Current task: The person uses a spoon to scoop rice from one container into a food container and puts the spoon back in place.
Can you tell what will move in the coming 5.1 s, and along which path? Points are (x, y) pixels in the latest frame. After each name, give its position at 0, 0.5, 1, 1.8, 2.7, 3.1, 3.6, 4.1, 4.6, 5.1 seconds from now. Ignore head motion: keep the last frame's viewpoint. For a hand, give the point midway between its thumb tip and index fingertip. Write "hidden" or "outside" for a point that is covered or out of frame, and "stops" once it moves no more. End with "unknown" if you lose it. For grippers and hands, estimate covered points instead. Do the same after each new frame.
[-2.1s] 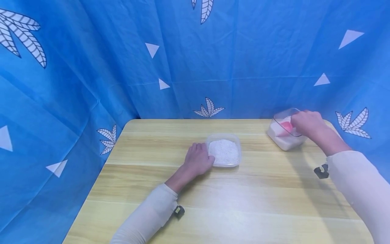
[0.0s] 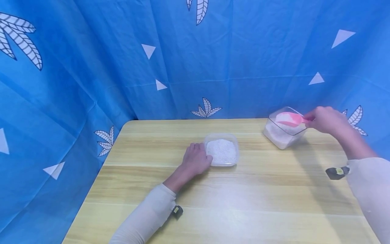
pink plastic scoop: (292, 120) (290, 117) (275, 120) (250, 129) (230, 139) (227, 140) (225, 141) (228, 141) (231, 136) (242, 129)
right hand: (303, 123) (302, 120) (287, 122) (261, 130) (242, 139) (239, 139) (235, 135) (235, 132) (241, 127) (256, 120)

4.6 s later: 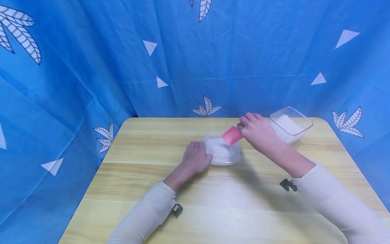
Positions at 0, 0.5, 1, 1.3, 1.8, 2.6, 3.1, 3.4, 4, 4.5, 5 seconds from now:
pink plastic scoop: (232, 136) (243, 128) (255, 120) (264, 116) (275, 113) (290, 113) (292, 117) (289, 121) (282, 126) stops
right hand: (243, 127) (257, 120) (272, 115) (280, 113) (292, 112) (306, 111) (307, 115) (303, 118) (291, 124) stops

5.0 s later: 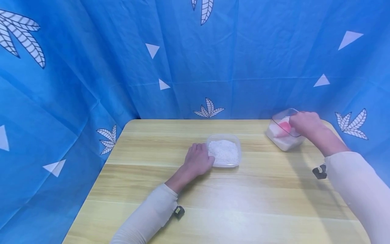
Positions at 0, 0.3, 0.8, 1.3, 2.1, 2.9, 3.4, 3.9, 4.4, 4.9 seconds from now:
pink plastic scoop: (285, 128) (287, 126) (289, 124) (292, 123) (295, 119) (275, 120) (261, 127) (247, 134) (239, 142) (236, 146)
right hand: (294, 128) (296, 125) (299, 125) (301, 124) (308, 121) (287, 121) (271, 128) (258, 134) (250, 139) (246, 140)

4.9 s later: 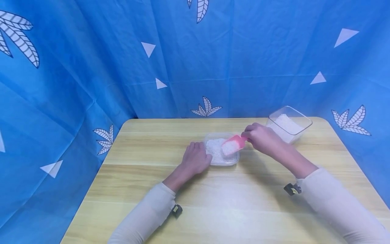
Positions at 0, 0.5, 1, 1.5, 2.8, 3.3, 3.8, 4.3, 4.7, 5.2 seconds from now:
pink plastic scoop: (234, 145) (231, 147) (232, 147) (232, 146) (245, 126) (258, 118) (276, 113) (287, 114) (292, 116) (295, 122)
right hand: (244, 139) (242, 136) (240, 135) (237, 132) (262, 120) (275, 114) (293, 114) (305, 117) (310, 117) (310, 120)

